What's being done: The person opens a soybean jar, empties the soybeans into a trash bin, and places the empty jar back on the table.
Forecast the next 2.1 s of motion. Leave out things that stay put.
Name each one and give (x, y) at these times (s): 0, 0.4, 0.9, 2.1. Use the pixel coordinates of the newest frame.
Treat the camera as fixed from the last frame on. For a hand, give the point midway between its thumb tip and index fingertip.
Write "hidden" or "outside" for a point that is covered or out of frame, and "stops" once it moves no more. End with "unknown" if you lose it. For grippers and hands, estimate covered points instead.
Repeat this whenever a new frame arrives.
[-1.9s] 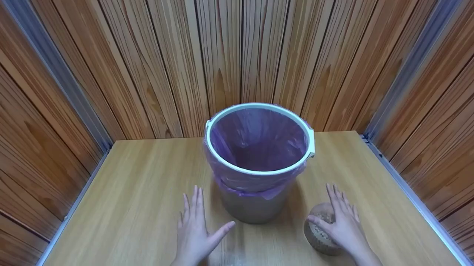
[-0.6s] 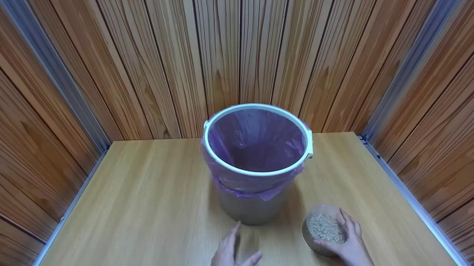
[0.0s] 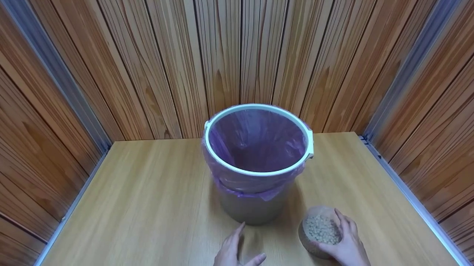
clear plastic jar: (321, 233) (311, 236) (296, 240) (268, 247)
round translucent lid: (323, 227) (312, 230) (297, 234) (268, 244)
soybeans: (321, 232) (312, 235) (296, 240) (268, 250)
left hand: (257, 238) (257, 239) (258, 242) (260, 248)
right hand: (329, 224) (319, 228) (302, 234) (278, 246)

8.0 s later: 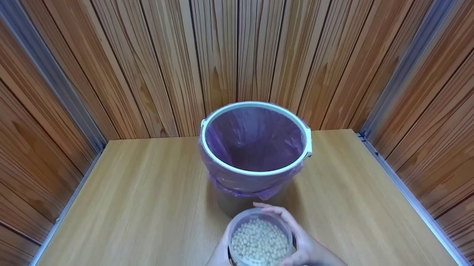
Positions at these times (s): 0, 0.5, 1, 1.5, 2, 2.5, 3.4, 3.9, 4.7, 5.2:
clear plastic jar: hidden hidden (255, 238) (247, 232) (227, 222) (200, 202) (193, 164) (194, 150) (199, 135) hidden
round translucent lid: (260, 237) (253, 228) (259, 231) (276, 219) (303, 214) (314, 212) (306, 218) (303, 221) stops
soybeans: hidden hidden (256, 237) (246, 231) (227, 221) (199, 202) (192, 167) (193, 153) (199, 138) hidden
right hand: (274, 233) (270, 230) (269, 232) (284, 224) (309, 217) (319, 215) (314, 215) (310, 220) (318, 188) unknown

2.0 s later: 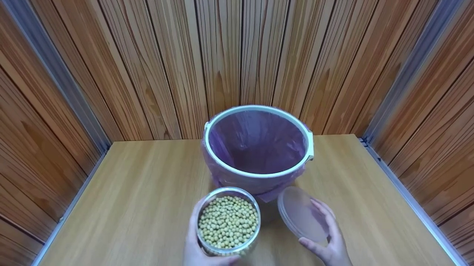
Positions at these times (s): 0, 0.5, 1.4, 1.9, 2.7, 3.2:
clear plastic jar: (229, 223) (202, 202) (196, 165) (198, 151) (203, 136) hidden
round translucent lid: (304, 216) (315, 216) (308, 222) (304, 225) stops
soybeans: (228, 222) (201, 202) (195, 167) (197, 154) (202, 139) hidden
left hand: (224, 225) (199, 206) (195, 168) (196, 153) (203, 137) unknown
right hand: (310, 220) (321, 219) (315, 219) (311, 225) (320, 192) unknown

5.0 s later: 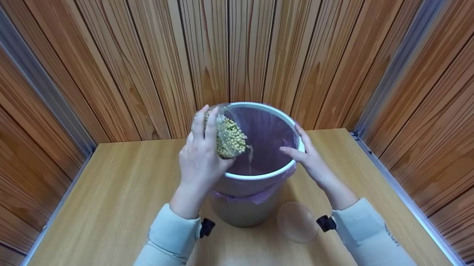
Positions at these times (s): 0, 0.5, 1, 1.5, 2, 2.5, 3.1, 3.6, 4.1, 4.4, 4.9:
soybeans: (230, 137) (232, 139) (234, 141) (233, 142) (232, 143) (233, 145) (233, 146) (235, 146) (234, 148) stops

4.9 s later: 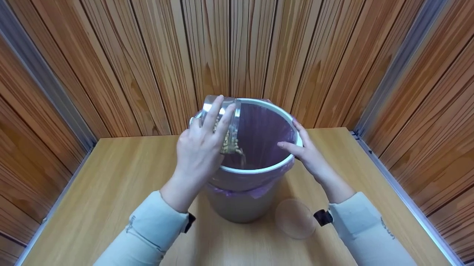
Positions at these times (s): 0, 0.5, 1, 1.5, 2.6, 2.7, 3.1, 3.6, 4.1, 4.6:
clear plastic jar: (221, 126) (228, 123) (236, 125) (237, 126) (237, 124) (240, 125) (241, 123) (244, 130) (247, 129) (251, 130)
soybeans: (231, 145) (236, 149) (238, 154) hidden hidden hidden hidden hidden hidden hidden
left hand: (225, 124) (232, 120) (241, 127) (242, 126) (243, 124) (245, 125) (246, 124) (249, 127) (253, 130) (255, 131)

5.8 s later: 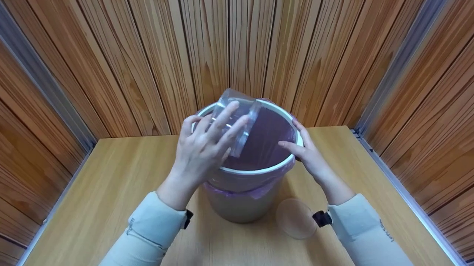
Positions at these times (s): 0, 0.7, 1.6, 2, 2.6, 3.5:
clear plastic jar: (235, 123) (217, 127) (166, 172) (175, 194) (185, 216) hidden
left hand: (240, 126) (217, 134) (167, 180) (175, 198) (184, 218) unknown

